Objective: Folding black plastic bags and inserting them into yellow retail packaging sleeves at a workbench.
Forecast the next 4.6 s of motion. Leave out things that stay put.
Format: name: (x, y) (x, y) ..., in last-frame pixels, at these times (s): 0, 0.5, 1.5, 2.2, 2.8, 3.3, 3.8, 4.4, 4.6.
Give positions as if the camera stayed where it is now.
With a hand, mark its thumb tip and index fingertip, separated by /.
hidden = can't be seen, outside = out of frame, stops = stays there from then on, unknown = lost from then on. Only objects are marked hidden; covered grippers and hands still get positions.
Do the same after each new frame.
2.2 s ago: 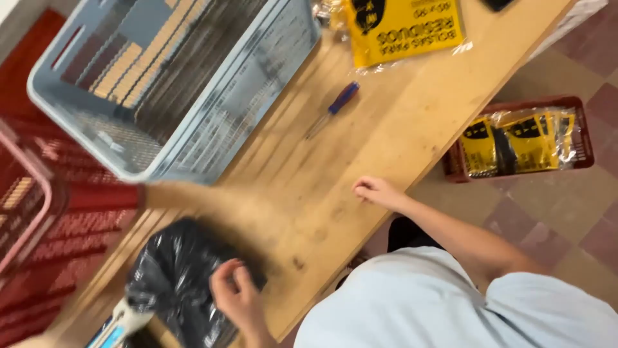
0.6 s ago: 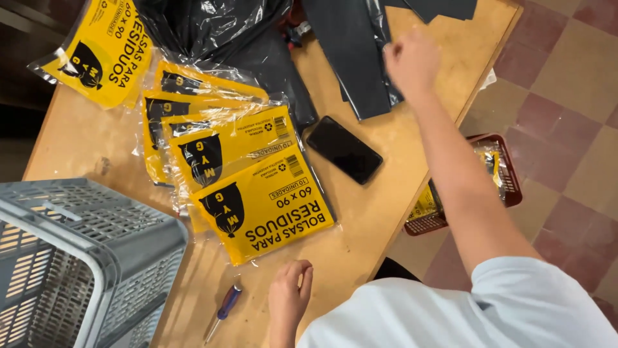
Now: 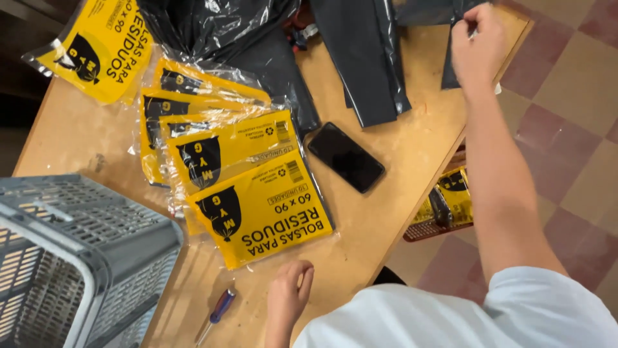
black plastic garbage bag: (454, 43) (233, 255) outside outside outside outside outside outside outside
left hand: (310, 270)/(310, 269) (255, 289)/(252, 279) outside outside outside outside outside outside outside
right hand: (465, 25)/(465, 24) (277, 316)/(287, 311) outside outside outside outside outside (313, 231)/(317, 218) (323, 169)/(344, 134)

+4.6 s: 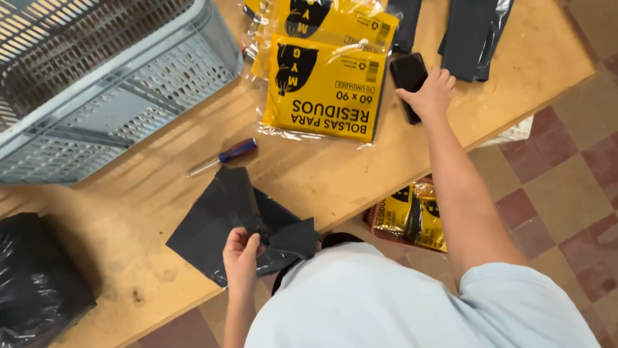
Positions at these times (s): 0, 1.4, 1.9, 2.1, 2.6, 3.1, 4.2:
black plastic garbage bag: (239, 227) (231, 233) (184, 293) (148, 330) outside outside outside
left hand: (255, 235)/(252, 235) (256, 246)/(246, 260) (196, 322)/(174, 311) outside outside outside outside
right hand: (397, 90)/(433, 69) (267, 213)/(273, 209) (174, 252)/(175, 252) (110, 266)/(113, 268) (73, 318)/(72, 323) outside outside

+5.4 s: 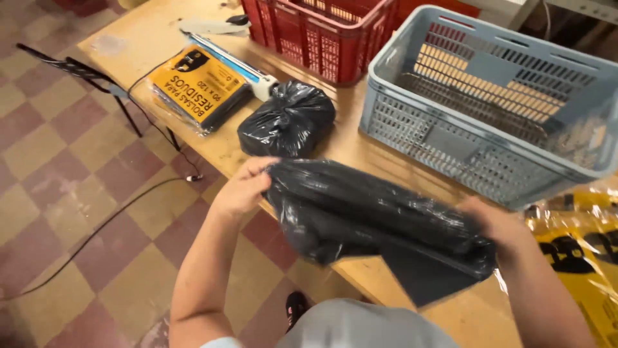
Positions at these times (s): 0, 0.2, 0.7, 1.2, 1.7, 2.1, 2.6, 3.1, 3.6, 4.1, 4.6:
black plastic garbage bag: (377, 220) (362, 225) (352, 194) (357, 183) (355, 186) (353, 186) (344, 185) (362, 175) (373, 207) (321, 205) (351, 208)
left hand: (282, 175)/(295, 161) (308, 205)/(317, 232) (307, 229)/(299, 197) (344, 206)/(334, 183) (314, 203)/(317, 182) (343, 199)/(340, 188) (329, 160)/(325, 156) (303, 154)/(288, 150) (334, 183)/(351, 178) (304, 149)/(299, 150) (303, 198)/(307, 186)
right hand: (465, 232)/(454, 206) (409, 232)/(429, 235) (394, 234)/(394, 205) (364, 198)/(365, 199) (374, 216)/(379, 177) (374, 225)/(376, 214) (381, 179)/(380, 173) (439, 154)/(429, 151) (361, 184)/(364, 199) (340, 253)/(336, 249) (375, 240)/(389, 238)

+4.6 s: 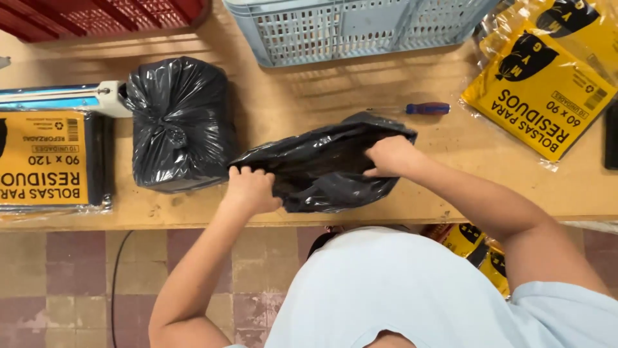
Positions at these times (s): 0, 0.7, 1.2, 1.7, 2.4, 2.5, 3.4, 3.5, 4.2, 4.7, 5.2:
black plastic garbage bag: (326, 166) (312, 130) (304, 109) stops
stack of yellow garbage bag packs: (539, 94) (539, 94) (539, 94) (547, 85) (541, 82) (538, 83) (444, 152) (436, 156) (429, 163) (449, 167) (446, 167)
left hand: (278, 201)/(269, 182) (296, 151)/(281, 113) (314, 135)/(309, 123) (432, 157)/(415, 133) (447, 114)/(435, 106) (500, 111)/(475, 109) (441, 103)/(429, 88) (432, 111)/(428, 93) (396, 199)/(384, 196) (387, 156)/(370, 152) (380, 154)/(377, 153)
right hand: (367, 174)/(376, 160) (354, 144)/(361, 111) (468, 136)/(484, 116) (508, 76)/(547, 35) outside (572, 1)/outside (492, 158)/(499, 157) (481, 176)/(491, 175) (481, 152)/(490, 148) (489, 150)/(498, 138) (450, 154)/(453, 146)

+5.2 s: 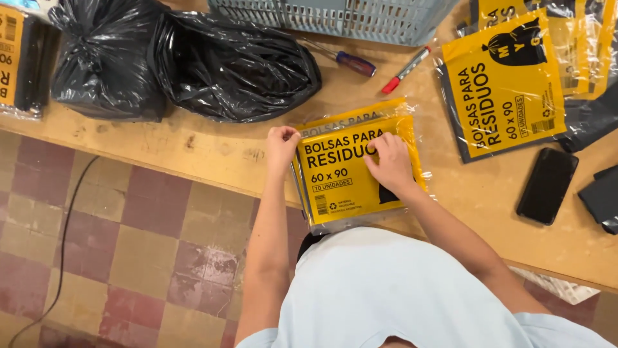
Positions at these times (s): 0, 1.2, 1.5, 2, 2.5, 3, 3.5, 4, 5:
stack of yellow garbage bag packs: (357, 166) (356, 168) (351, 168) (358, 162) (356, 161) (349, 155) (351, 161) (338, 153) (339, 155)
left hand: (300, 136)/(300, 135) (316, 179)/(308, 178) (306, 180)/(301, 179) (321, 172)/(311, 168) (321, 165)/(312, 157) (308, 151)/(297, 141) (319, 138)/(305, 111) (328, 173)/(330, 154) (287, 162)/(290, 160)
right hand: (366, 156)/(370, 148) (404, 168)/(418, 155) (396, 163)/(410, 156) (407, 149)/(416, 148) (373, 176)/(394, 164) (362, 181)/(381, 172) (361, 182)/(380, 173) (343, 177)/(336, 159) (317, 146)/(292, 160)

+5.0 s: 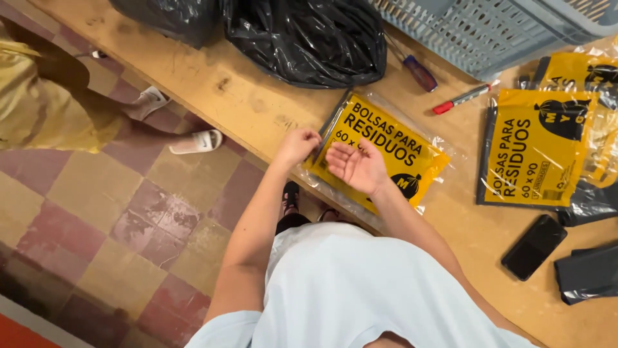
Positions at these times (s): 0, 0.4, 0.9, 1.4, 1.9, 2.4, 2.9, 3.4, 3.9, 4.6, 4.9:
stack of yellow garbage bag packs: (381, 155) (384, 158) (384, 169) (379, 168) (383, 165) (383, 164) (352, 154) (328, 149) stops
stack of yellow garbage bag packs: (536, 148) (536, 148) (536, 148) (536, 148) (536, 148) (536, 148) (537, 145) (519, 142) (559, 119) (525, 183) (478, 179)
left hand: (320, 143)/(322, 141) (335, 142)/(332, 122) (345, 146)/(328, 124) (338, 144)/(327, 131) (351, 146)/(350, 140) (348, 140)/(344, 128) (332, 127)/(320, 110) (470, 175)/(460, 165) (497, 166)/(487, 146) (496, 180)/(511, 206) (410, 148)/(404, 149)
right hand: (361, 138)/(333, 142) (357, 152)/(365, 131) (355, 134)/(344, 114) (403, 145)/(415, 134) (415, 188)/(424, 189) (420, 184)/(424, 177) (519, 170)/(544, 164) (561, 136)/(587, 151) outside outside (508, 218)/(534, 216)

